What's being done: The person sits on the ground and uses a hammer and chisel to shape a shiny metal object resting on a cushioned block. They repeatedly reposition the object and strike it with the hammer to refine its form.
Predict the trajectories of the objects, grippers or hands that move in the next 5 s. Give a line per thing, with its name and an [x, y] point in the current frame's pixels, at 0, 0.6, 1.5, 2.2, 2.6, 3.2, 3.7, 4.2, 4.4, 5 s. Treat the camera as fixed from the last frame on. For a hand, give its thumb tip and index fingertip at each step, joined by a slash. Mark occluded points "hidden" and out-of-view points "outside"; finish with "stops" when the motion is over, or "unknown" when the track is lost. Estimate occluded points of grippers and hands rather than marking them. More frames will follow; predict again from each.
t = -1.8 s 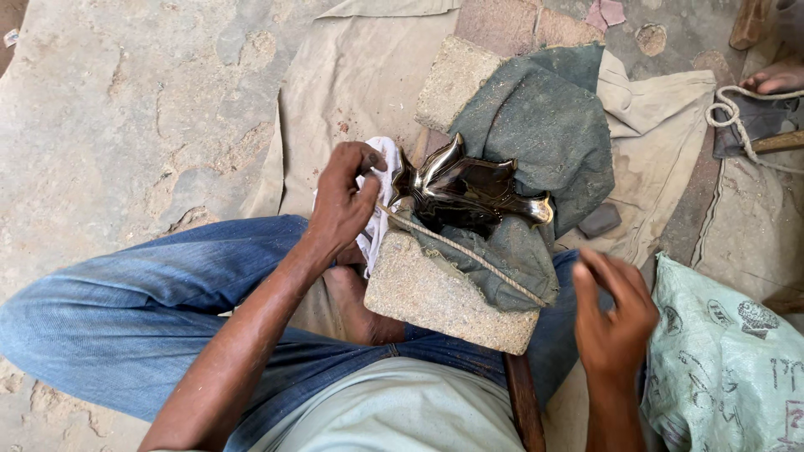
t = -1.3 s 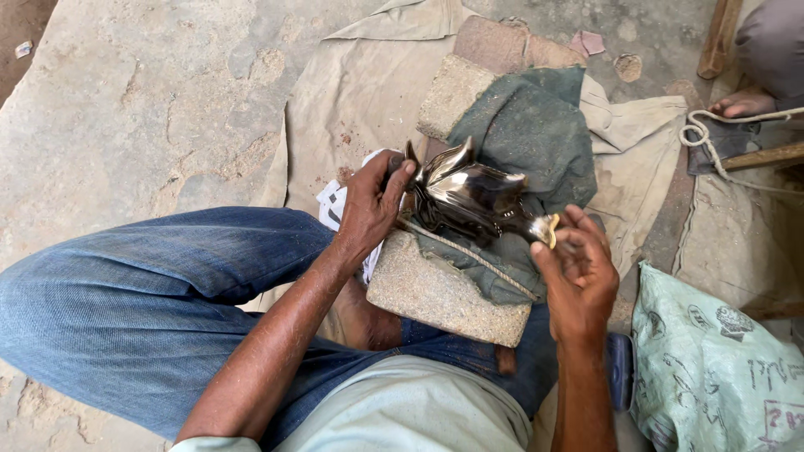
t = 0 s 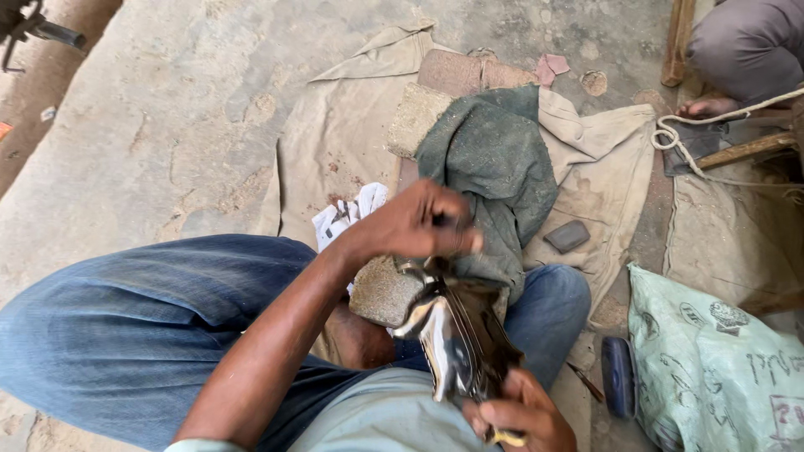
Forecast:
shiny flower-shaped brass vase: [460, 342] [497, 297] [479, 299] [479, 299] [474, 299] [470, 258] [458, 259] [481, 249] [484, 231] [508, 226]
small dark metal chisel: [445, 222] [398, 289] hidden hidden hidden hidden hidden hidden hidden [547, 193]
gray-green cloth: [492, 169] [483, 172] [467, 171] [478, 168] [465, 155] [465, 155] [465, 155] [465, 155] [467, 140] [478, 158]
left hand: [476, 246]/[440, 244] [396, 281]/[413, 262] [447, 75]/[436, 76] [454, 90]/[421, 102] [404, 215]/[426, 197] [425, 319]/[463, 289] [451, 321]/[495, 310] [475, 321]/[495, 311] [479, 300]/[507, 289] [516, 258]/[541, 207]
right hand: [491, 409]/[468, 379] [465, 352]/[462, 340] [459, 366]/[451, 349] [459, 361]/[456, 353] [454, 371]/[447, 360] [451, 333]/[452, 304] [449, 349]/[454, 318] [560, 161]/[594, 123] [519, 140]/[540, 105] [470, 288]/[478, 271]

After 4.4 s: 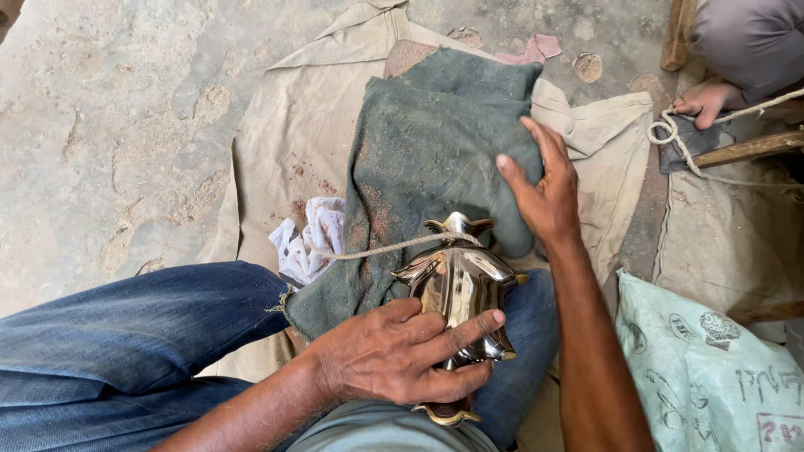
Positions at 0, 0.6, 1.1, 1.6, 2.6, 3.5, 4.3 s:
shiny flower-shaped brass vase: [455, 299] [482, 323] [505, 356] [478, 324] [474, 329] [460, 324] [452, 331]
wooden mallet stick: hidden [493, 441] hidden hidden hidden hidden [539, 292]
small dark metal chisel: hidden [531, 261] [529, 283] hidden hidden [375, 322] [487, 227]
gray-green cloth: [440, 163] [452, 187] [446, 184] stops
off-white twisted rope: [404, 244] [404, 244] [404, 244] [404, 244] [433, 281] [425, 291] [455, 304]
left hand: [450, 375]/[483, 367] [493, 338]/[524, 280] [495, 377]/[547, 342] [457, 388]/[502, 385] [451, 363]/[491, 341] [411, 369]/[397, 304] [513, 245]/[527, 222]
right hand: [502, 159]/[526, 118] [444, 338]/[453, 319] [498, 404]/[494, 393] [572, 360]/[575, 335] [536, 364]/[544, 342] [510, 283]/[497, 268] [512, 290]/[530, 271]

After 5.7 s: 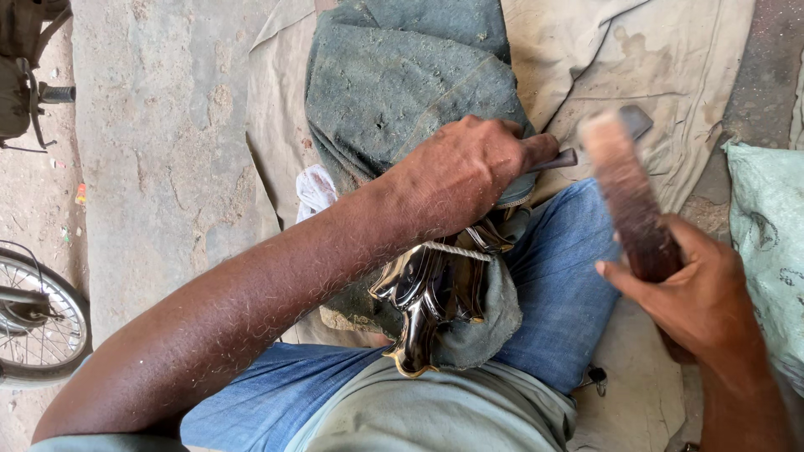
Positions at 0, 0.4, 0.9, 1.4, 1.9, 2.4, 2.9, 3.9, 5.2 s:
wooden mallet stick: [643, 232] [635, 247] [638, 281] [612, 297] [629, 267] [669, 167] [774, 105] [626, 304] [636, 122]
small dark metal chisel: [545, 162] [546, 166] [555, 189] [536, 165] [530, 184] [503, 147] [494, 149] [531, 175] [469, 136]
left hand: [511, 160]/[561, 138] [511, 158]/[559, 143] [537, 173]/[534, 174] [519, 156]/[553, 146] [508, 157]/[561, 165] [480, 167]/[512, 122] [477, 170]/[498, 123] [516, 154]/[557, 152] [459, 162]/[470, 108]
right hand: [612, 269]/[631, 245] [599, 276]/[621, 258] [565, 304]/[585, 295] [560, 318]/[580, 293] [580, 302]/[622, 262] [657, 225]/[687, 149] [691, 216]/[721, 202] [564, 324]/[582, 311] [685, 172]/[680, 118]

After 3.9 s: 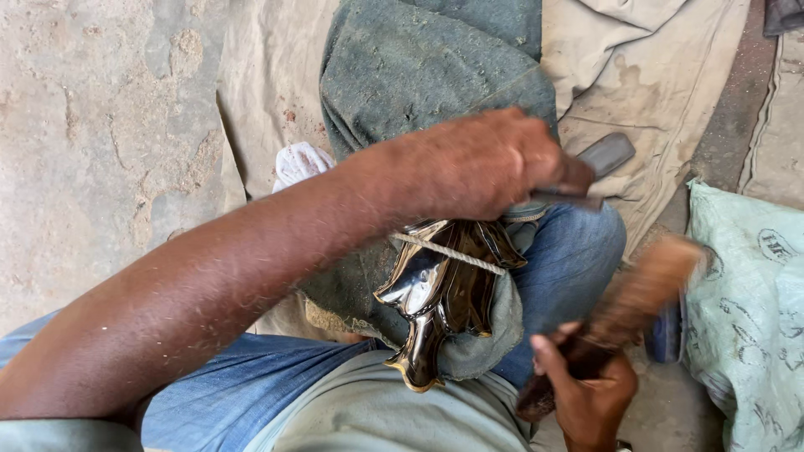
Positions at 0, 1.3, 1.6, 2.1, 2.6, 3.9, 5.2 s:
wooden mallet stick: [609, 326] [658, 161] [693, 77] [789, 259] [700, 262] [783, 101] outside
small dark metal chisel: [560, 198] [515, 151] [483, 140] [511, 147] [545, 186] [493, 144] [474, 138]
left hand: [551, 176]/[590, 180] [497, 176]/[523, 123] [480, 175]/[480, 120] [496, 174]/[520, 118] [515, 166]/[569, 165] [478, 172]/[500, 115] [469, 171]/[471, 112]
right hand: [549, 340]/[567, 328] [695, 216]/[703, 165] [736, 167]/[730, 124] [740, 202]/[772, 194] [609, 314]/[640, 303] [743, 208]/[751, 190] outside

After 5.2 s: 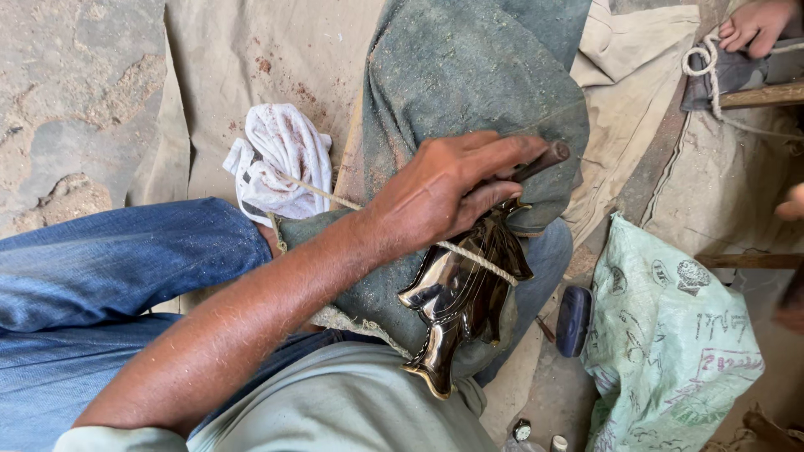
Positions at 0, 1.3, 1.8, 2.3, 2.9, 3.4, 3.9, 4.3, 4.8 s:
wooden mallet stick: [791, 301] [741, 206] [795, 116] [797, 312] [763, 242] [705, 227] outside [681, 243] [679, 276]
small dark metal chisel: [534, 164] [533, 183] [502, 154] [518, 161] [514, 173] [509, 175] [513, 152] [522, 178] [527, 203]
left hand: [518, 192]/[541, 140] [513, 200]/[551, 167] [503, 185]/[506, 138] [503, 184]/[531, 134] [499, 193]/[535, 152] [498, 191]/[524, 148] [503, 188]/[521, 137] [504, 199]/[537, 159] [497, 213]/[540, 194]
right hand: [716, 217]/[736, 202] [719, 294]/[737, 232] [740, 222]/[749, 195] [726, 258]/[757, 263] [701, 316]/[731, 302] outside [705, 280]/[732, 277] [708, 314]/[726, 296] [652, 311]/[696, 302]

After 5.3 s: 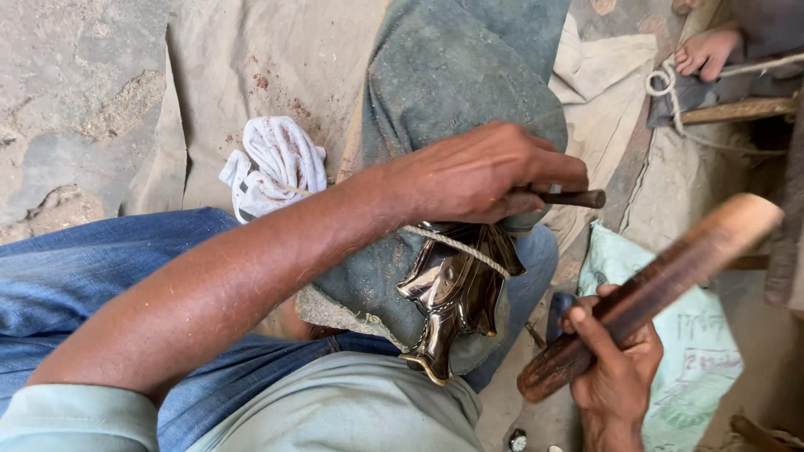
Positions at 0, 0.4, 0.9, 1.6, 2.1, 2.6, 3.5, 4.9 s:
wooden mallet stick: [647, 295] [585, 306] [575, 318] [602, 325] [626, 320] [654, 338] [705, 200] [711, 153]
small dark metal chisel: [565, 197] [568, 226] [561, 234] [556, 229] [554, 220] [565, 191] [553, 173] [534, 162]
left hand: [544, 206]/[582, 184] [562, 199]/[578, 211] [567, 214]/[578, 227] [562, 208]/[588, 223] [546, 201]/[570, 207] [539, 180]/[582, 170] [528, 193]/[566, 155] [528, 188]/[534, 153]
right hand: [583, 313]/[609, 290] [522, 326]/[545, 310] [530, 323]/[556, 312] [545, 314]/[579, 302] [555, 315]/[582, 310] [585, 327]/[647, 290] [649, 282]/[681, 247] [688, 244]/[691, 212]

